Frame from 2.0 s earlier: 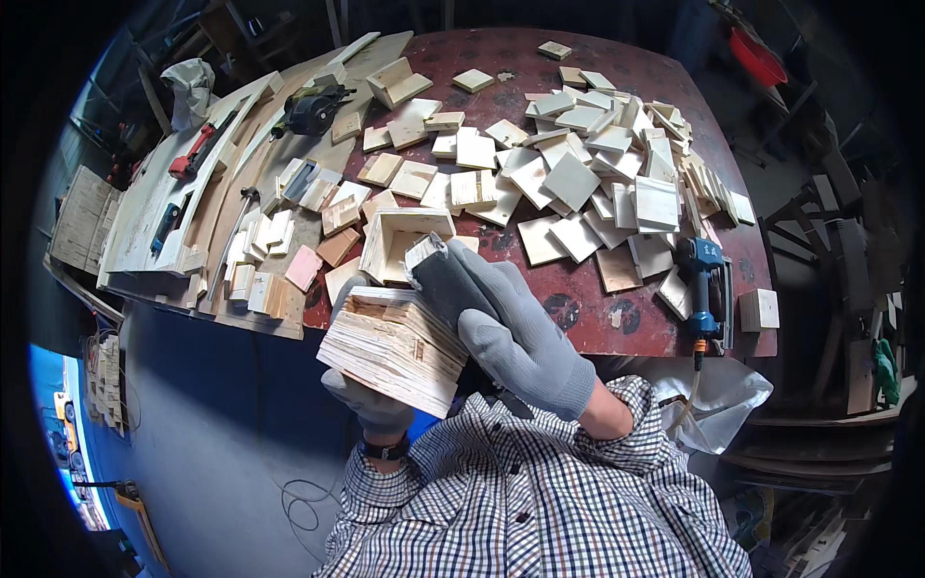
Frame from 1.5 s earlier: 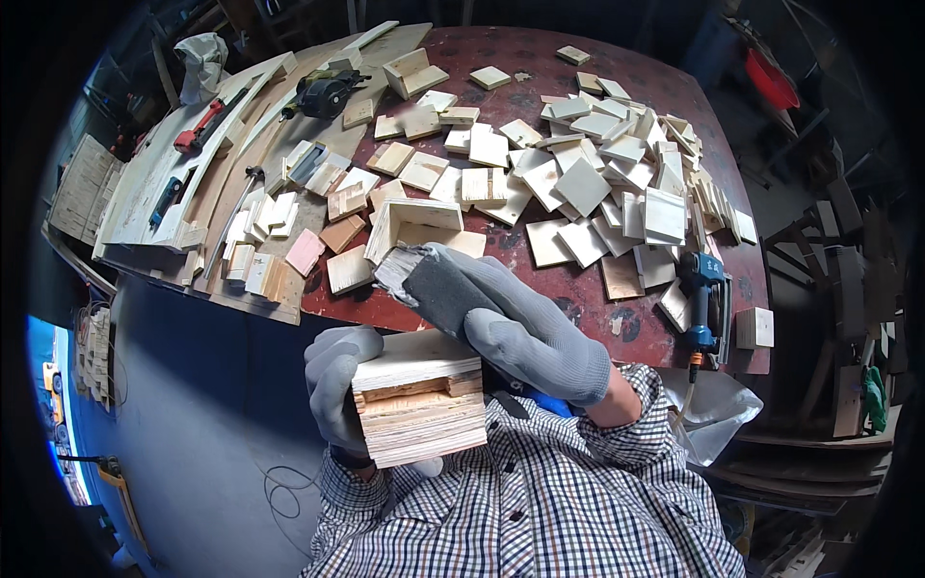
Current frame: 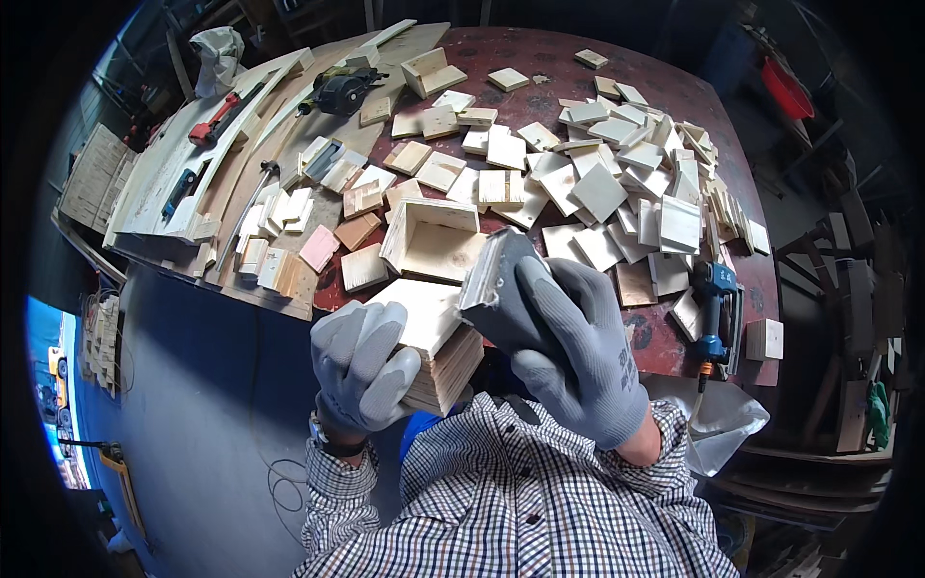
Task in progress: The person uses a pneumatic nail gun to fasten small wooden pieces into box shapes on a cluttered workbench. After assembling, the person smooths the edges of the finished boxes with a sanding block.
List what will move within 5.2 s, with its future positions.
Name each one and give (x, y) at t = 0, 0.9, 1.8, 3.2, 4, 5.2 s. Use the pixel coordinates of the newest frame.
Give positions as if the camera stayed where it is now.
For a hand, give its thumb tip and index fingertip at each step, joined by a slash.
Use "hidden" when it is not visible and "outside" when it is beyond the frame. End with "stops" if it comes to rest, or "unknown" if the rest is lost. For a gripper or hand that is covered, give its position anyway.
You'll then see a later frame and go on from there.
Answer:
small layered plywood box: (429, 344) (378, 341) (400, 345) (440, 325) (461, 359) (437, 355)
dark gray sanding block: (506, 293) (505, 343) (460, 338) (540, 295) (441, 285) (460, 318)
left hand: (437, 373)/(414, 354) (431, 373)/(332, 360) (465, 385)/(364, 317) (381, 327)/(443, 308) (468, 366)/(453, 309) (428, 350)/(415, 305)
right hand: (510, 372)/(523, 274) (504, 411)/(518, 318) (481, 397)/(465, 313) (550, 295)/(546, 251) (457, 336)/(450, 254) (482, 372)/(463, 306)

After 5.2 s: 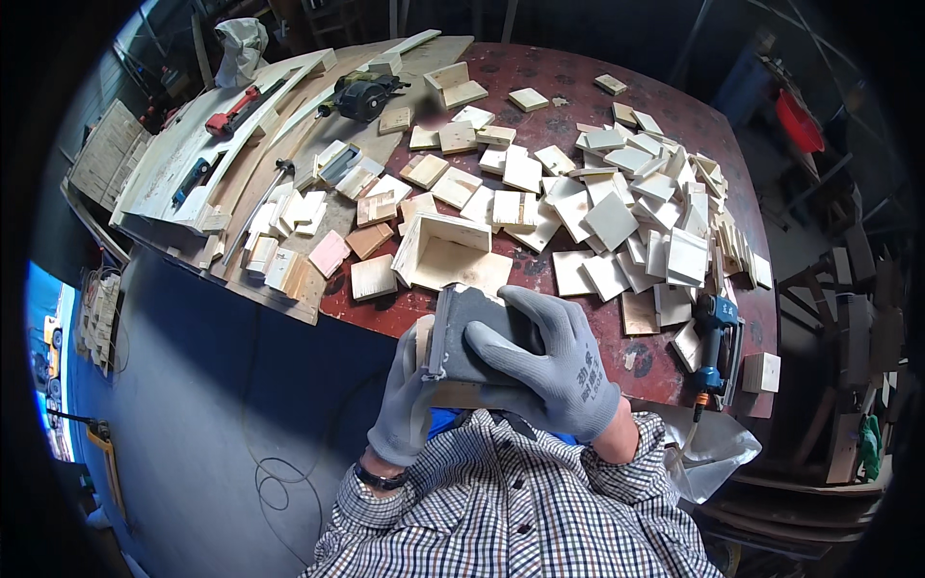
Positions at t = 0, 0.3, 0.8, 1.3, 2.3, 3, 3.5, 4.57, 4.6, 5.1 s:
small layered plywood box: (445, 368) (455, 363) (479, 374) (461, 366) (432, 345) (435, 351) (425, 345) (466, 372) (460, 362) (442, 334)
dark gray sanding block: (474, 335) (542, 308) (531, 314) (539, 306) (515, 323) (506, 324) (479, 329) (529, 338) (532, 352) (519, 351)
left hand: (438, 364)/(426, 317) (441, 360)/(416, 311) (483, 393)/(431, 309) (441, 358)/(423, 305) (391, 344)/(419, 315) (392, 362)/(397, 307) (475, 382)/(395, 312) (479, 421)/(405, 334) (473, 415)/(395, 329) (450, 389)/(371, 308)
right hand: (490, 390)/(478, 324) (533, 353)/(550, 290) (534, 365)/(537, 290) (534, 358)/(555, 282) (514, 379)/(528, 306) (517, 348)/(520, 293) (493, 390)/(506, 306) (550, 352)/(527, 305) (555, 361)/(528, 316) (543, 354)/(520, 307)

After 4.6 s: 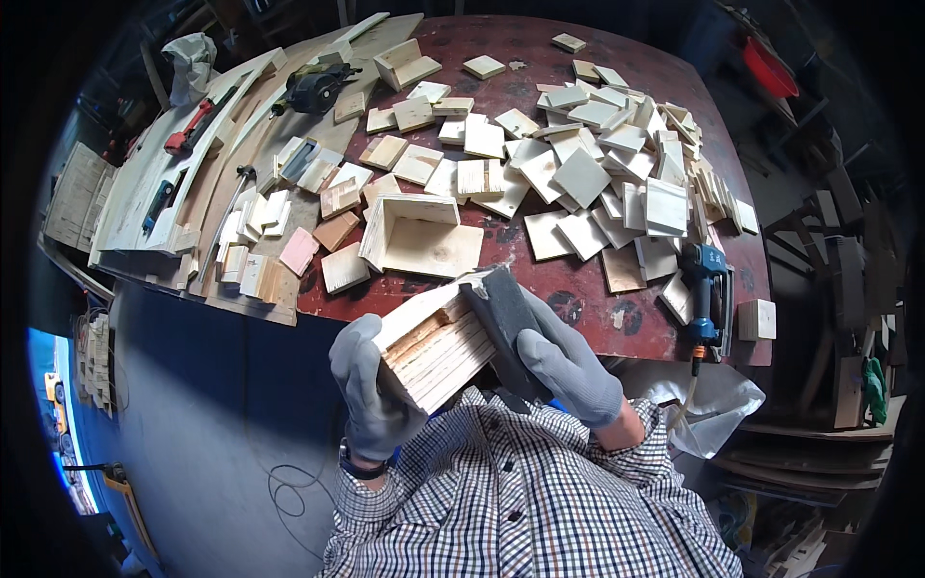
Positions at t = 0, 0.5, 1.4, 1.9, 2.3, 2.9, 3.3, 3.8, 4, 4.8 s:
small layered plywood box: (434, 347) (411, 320) (435, 329) (433, 334) (401, 315) (387, 301) (399, 291) (403, 286) (399, 290) (423, 302)
dark gray sanding block: (509, 327) (495, 328) (443, 241) (445, 248) (522, 269) (474, 330) (426, 323) (433, 352) (432, 338) (490, 238)
left hand: (456, 400)/(361, 323) (426, 377)/(335, 304) (424, 342)/(451, 312) (470, 362)/(460, 315) (357, 334)/(414, 294) (374, 342)/(393, 300) (368, 323)/(420, 287) (368, 325)/(419, 285) (362, 335)/(416, 293) (400, 341)/(425, 303)
right hand: (532, 334)/(502, 289) (518, 328)/(491, 280) (467, 326)/(462, 212) (460, 303)/(467, 216) (535, 263)/(537, 221) (485, 339)/(491, 279) (438, 378)/(433, 313) (452, 396)/(435, 341) (454, 392)/(437, 333) (485, 293)/(507, 213)

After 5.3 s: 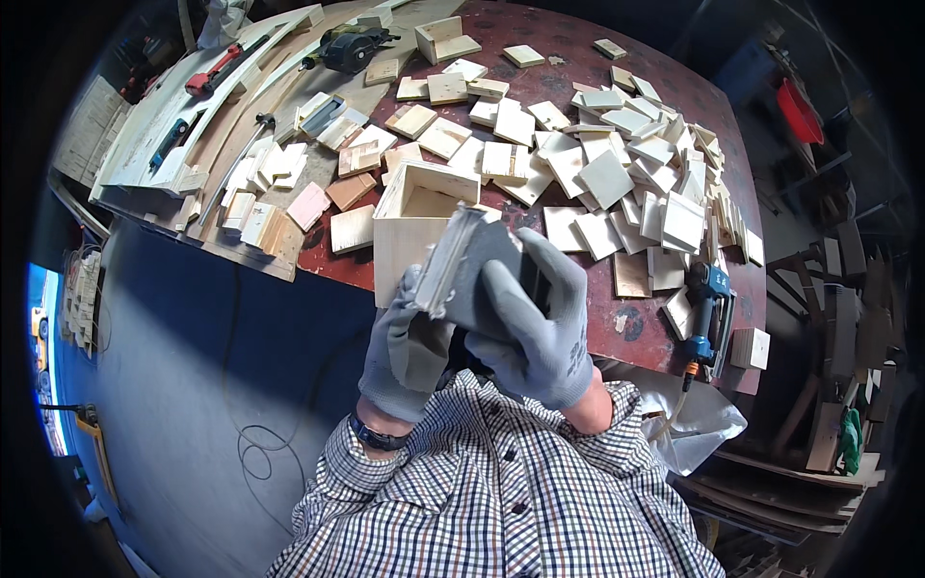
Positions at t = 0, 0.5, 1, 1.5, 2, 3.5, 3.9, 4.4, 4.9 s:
small layered plywood box: (413, 260) (424, 252) (429, 257) (435, 264) (429, 276) (388, 283) (403, 267) (425, 271) (421, 275)
dark gray sanding block: (470, 272) (442, 307) (432, 293) (443, 296) (515, 262) (484, 273) (488, 238) (498, 242) (506, 275)
left hand: (414, 295)/(424, 266) (448, 323)/(441, 281) (420, 314)/(439, 287) (428, 327)/(430, 290) (393, 309)/(419, 266) (365, 344)/(389, 278) (372, 315)/(397, 264) (410, 312)/(370, 262) (446, 311)/(351, 248)
right hand: (476, 328)/(490, 266) (469, 341)/(455, 304) (455, 337)/(437, 296) (465, 328)/(444, 297) (531, 262)/(518, 229) (501, 279)/(497, 231) (510, 248)/(503, 212) (518, 253)/(509, 212) (506, 321)/(542, 252)

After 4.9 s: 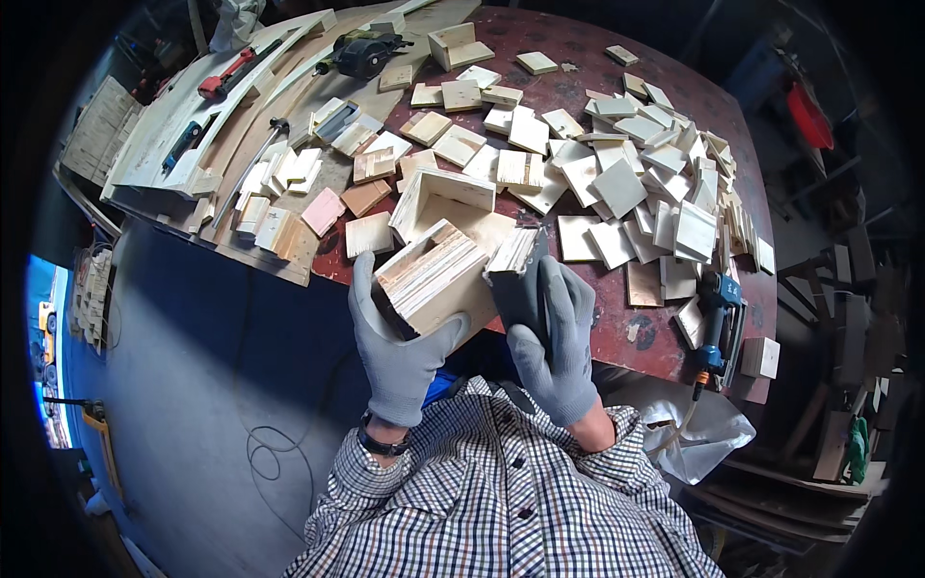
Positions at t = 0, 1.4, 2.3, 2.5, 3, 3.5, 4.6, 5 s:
small layered plywood box: (437, 283) (479, 330) (416, 302) (423, 317) (434, 307) (438, 310) (416, 273) (452, 286)
dark gray sanding block: (520, 285) (540, 278) (522, 261) (512, 294) (487, 244) (491, 247) (480, 309) (508, 262)
left hand: (461, 319)/(366, 255) (503, 388)/(458, 280) (410, 347)/(392, 298) (430, 336)/(414, 332) (402, 342)/(411, 280) (394, 327)/(425, 283) (390, 287)/(419, 260) (383, 290)/(441, 251)
right hand: (519, 329)/(556, 262) (565, 290)/(551, 245) (533, 278)/(536, 229) (517, 318)/(524, 249) (491, 290)/(504, 219) (492, 296)/(506, 222) (503, 342)/(508, 264) (522, 278)/(524, 224)

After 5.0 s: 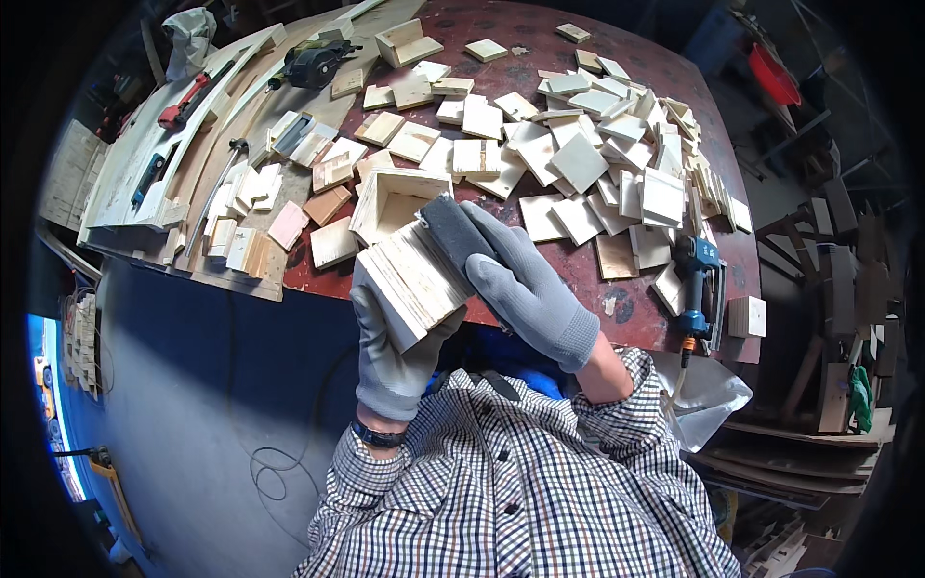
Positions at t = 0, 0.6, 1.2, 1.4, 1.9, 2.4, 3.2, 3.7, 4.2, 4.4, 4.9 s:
small layered plywood box: (413, 283) (419, 312) (430, 311) (418, 317) (418, 298) (402, 293) (424, 318) (435, 314) (420, 307) (419, 303) (429, 318)
dark gray sanding block: (462, 251) (428, 318) (486, 235) (454, 287) (461, 329) (465, 313) (537, 256) (526, 229) (521, 246) (489, 264) (482, 266)
left hand: (344, 296)/(400, 250) (424, 332)/(407, 291) (397, 301)/(420, 281) (429, 319)/(428, 289) (427, 321)/(432, 294) (405, 312)/(414, 287) (406, 315)/(405, 287) (446, 339)/(402, 279) (443, 352)/(380, 275) (446, 342)/(378, 274) (451, 349)/(392, 277)
right hand: (476, 266)/(476, 212) (465, 362)/(421, 329) (501, 295)/(484, 237) (486, 337)/(462, 289) (492, 358)/(467, 316) (485, 366)/(490, 290) (529, 289)/(548, 227) (520, 277)/(528, 215) (519, 286)/(525, 228) (499, 331)/(500, 259) (492, 323)/(494, 251)

